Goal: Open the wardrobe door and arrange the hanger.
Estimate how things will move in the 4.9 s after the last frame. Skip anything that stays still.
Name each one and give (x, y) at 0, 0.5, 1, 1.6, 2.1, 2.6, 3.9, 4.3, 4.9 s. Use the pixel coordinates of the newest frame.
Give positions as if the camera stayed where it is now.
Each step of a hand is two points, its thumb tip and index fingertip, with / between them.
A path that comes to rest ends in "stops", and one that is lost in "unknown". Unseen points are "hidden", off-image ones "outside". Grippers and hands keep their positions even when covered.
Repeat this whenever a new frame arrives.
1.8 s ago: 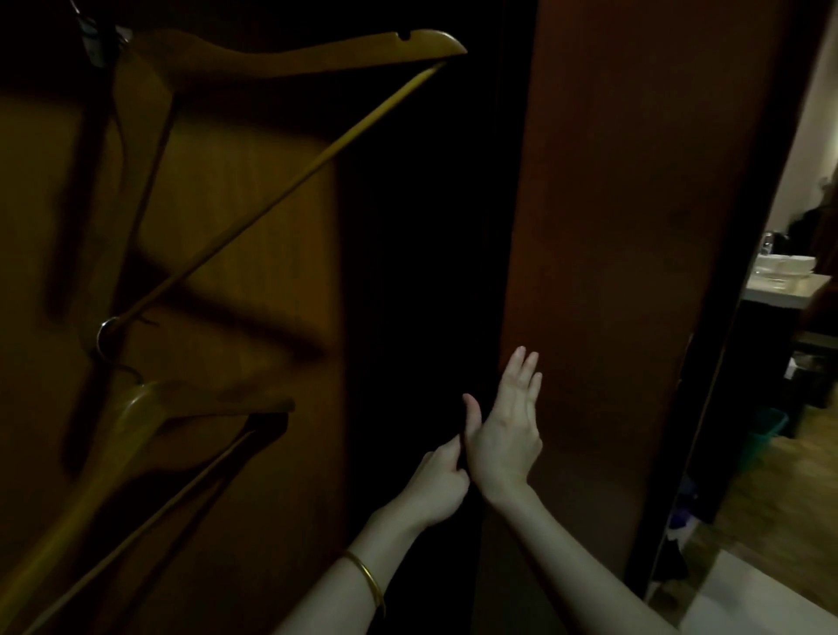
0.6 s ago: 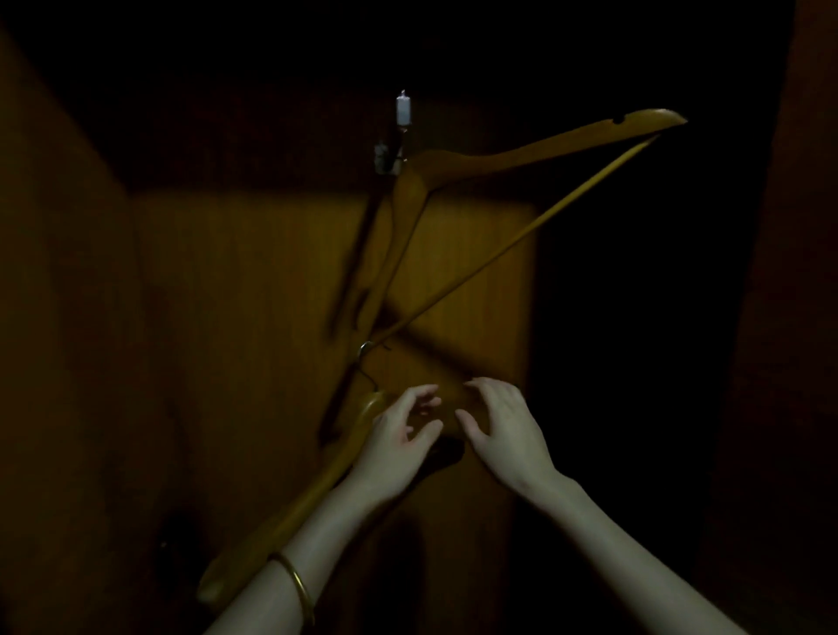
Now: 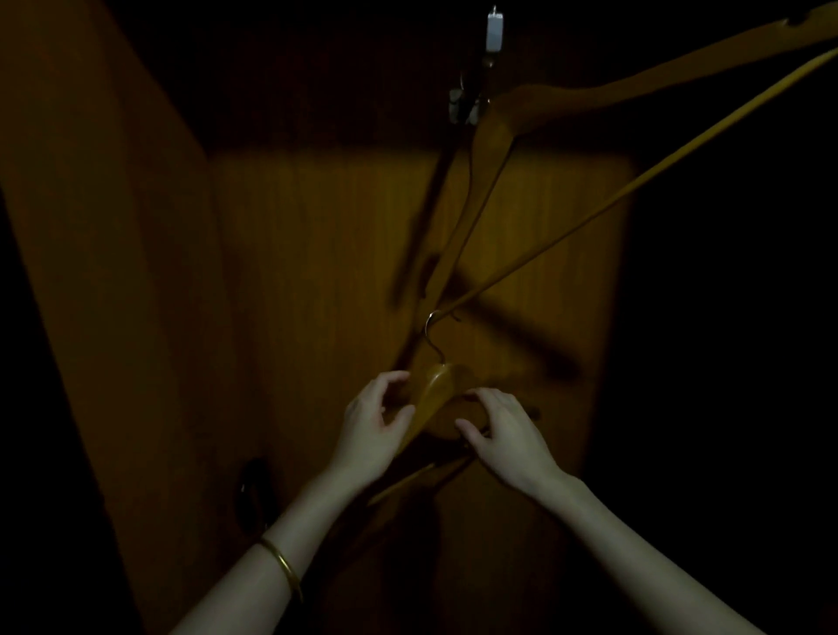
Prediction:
slim wooden hanger: (505, 118) (505, 118) (505, 118) (505, 118) (463, 136) (470, 135) hidden hidden (567, 211)
wide-shouldered glossy wooden hanger: (443, 384) (442, 388) (448, 393) (446, 324) (460, 304) (473, 337) hidden hidden (376, 370)
left hand: (414, 404)/(416, 373) (420, 437)/(423, 415) (437, 428)/(445, 405) (400, 325)/(408, 316) (364, 233)/(390, 256) (465, 329)/(448, 310) unknown
right hand: (454, 414)/(460, 384) (429, 395)/(451, 383) (437, 391)/(467, 372) (441, 337)/(454, 311) (460, 326)/(466, 297) (483, 380)/(478, 341) unknown

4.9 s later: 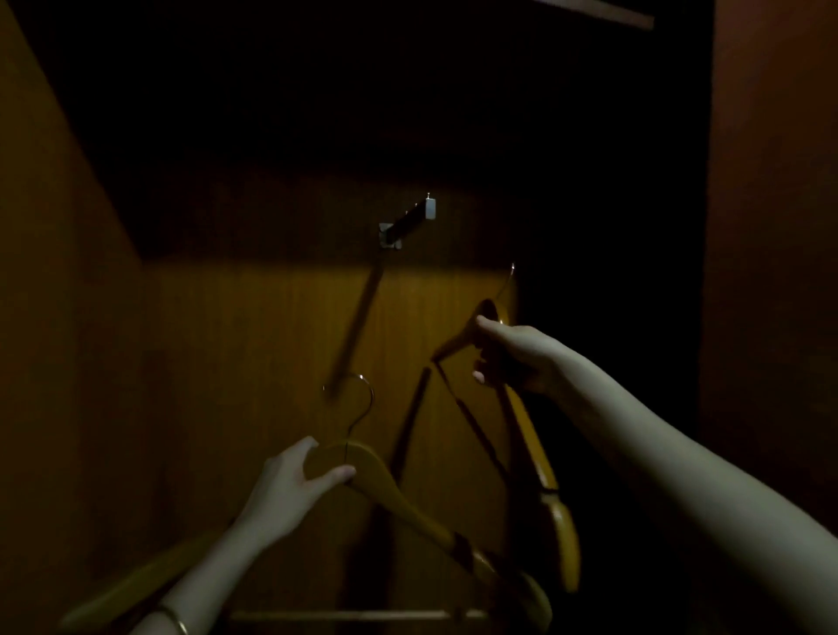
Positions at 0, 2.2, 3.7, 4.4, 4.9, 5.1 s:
slim wooden hanger: (490, 325) (390, 274) hidden (377, 275) stops
wide-shouldered glossy wooden hanger: (347, 462) (399, 323) (407, 260) (398, 281) stops
left hand: (357, 465)/(340, 456) (402, 330)/(386, 329) (362, 286)/(362, 277) (354, 316)/(350, 305) (342, 314)/(337, 302) (337, 319)/(339, 304)
right hand: (473, 322)/(470, 349) (409, 289)/(404, 251) (414, 280)/(418, 241) (411, 296)/(408, 249) (408, 299)/(409, 249) (422, 298)/(410, 255)

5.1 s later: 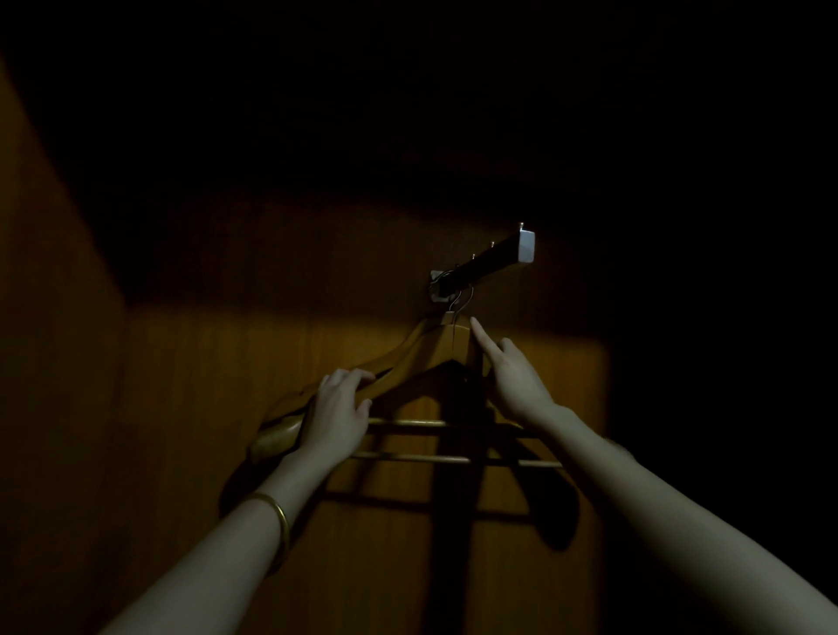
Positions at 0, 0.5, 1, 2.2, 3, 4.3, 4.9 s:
orange-brown wooden hanger: hidden hidden hidden outside outside outside (580, 380)
left hand: (369, 394)/(373, 372) (371, 403)/(372, 378) outside/(418, 606) outside outside outside (504, 444)/(499, 389)
right hand: (486, 370)/(472, 311) (470, 394)/(475, 331) (451, 625)/(453, 589) outside outside outside (633, 440)/(646, 383)

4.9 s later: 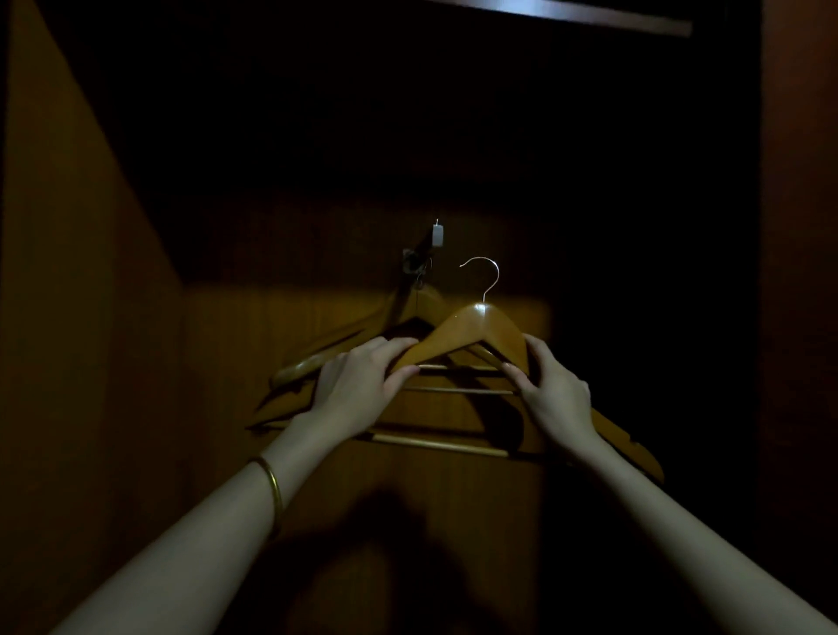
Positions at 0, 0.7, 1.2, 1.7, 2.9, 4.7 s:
orange-brown wooden hanger: (482, 326) (461, 281) (449, 298) (447, 303) (436, 301) hidden
left hand: (415, 361)/(419, 331) (394, 312)/(401, 292) (380, 335)/(385, 316) (376, 334)/(379, 317) (390, 348)/(389, 325) outside
right hand: (505, 360)/(523, 326) (473, 297)/(487, 275) (451, 311)/(460, 285) (447, 321)/(455, 292) (448, 354)/(464, 313) outside

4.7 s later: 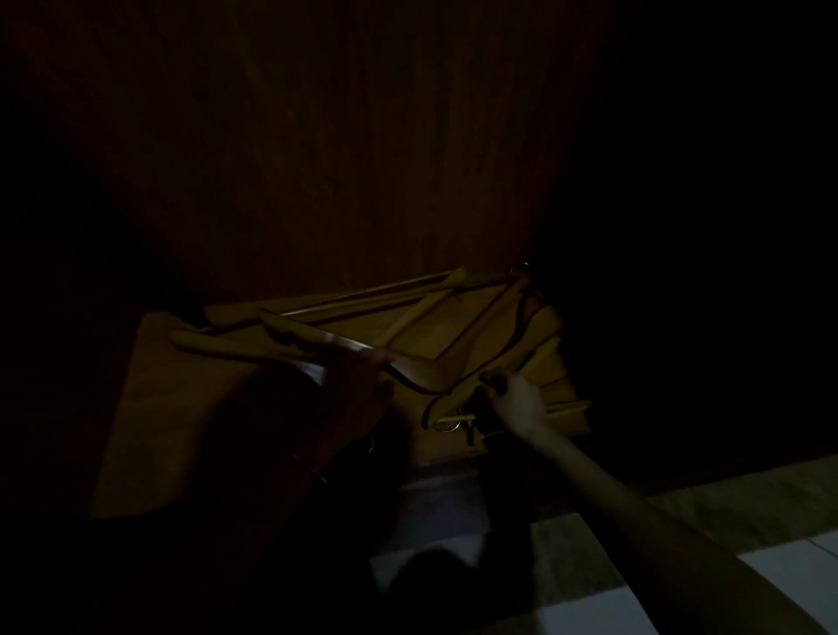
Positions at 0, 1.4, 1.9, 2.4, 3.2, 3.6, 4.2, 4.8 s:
darker brown wooden hanger: (426, 374) outside hidden hidden hidden hidden hidden hidden
left hand: (396, 375)/(390, 364) outside unknown
right hand: (484, 388)/(482, 380) outside unknown

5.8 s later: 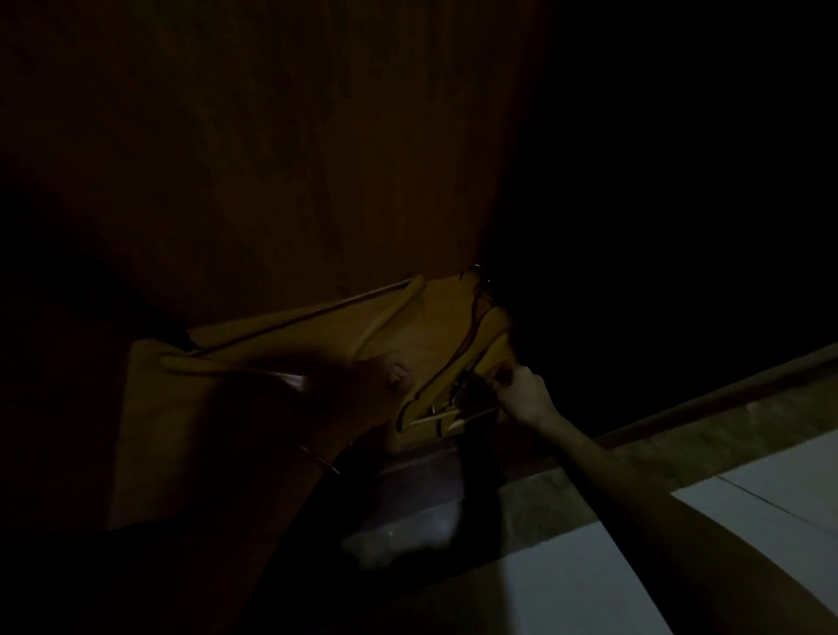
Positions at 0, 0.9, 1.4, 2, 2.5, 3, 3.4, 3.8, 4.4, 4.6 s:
light wooden hanger: (491, 327) (453, 311) (442, 279) outside hidden hidden hidden hidden hidden hidden
left hand: (422, 378)/(415, 376) (396, 364)/(376, 345) (370, 353)/(355, 338) unknown
right hand: (487, 381)/(489, 381) (477, 344)/(485, 325) (409, 291)/(431, 290) outside unknown

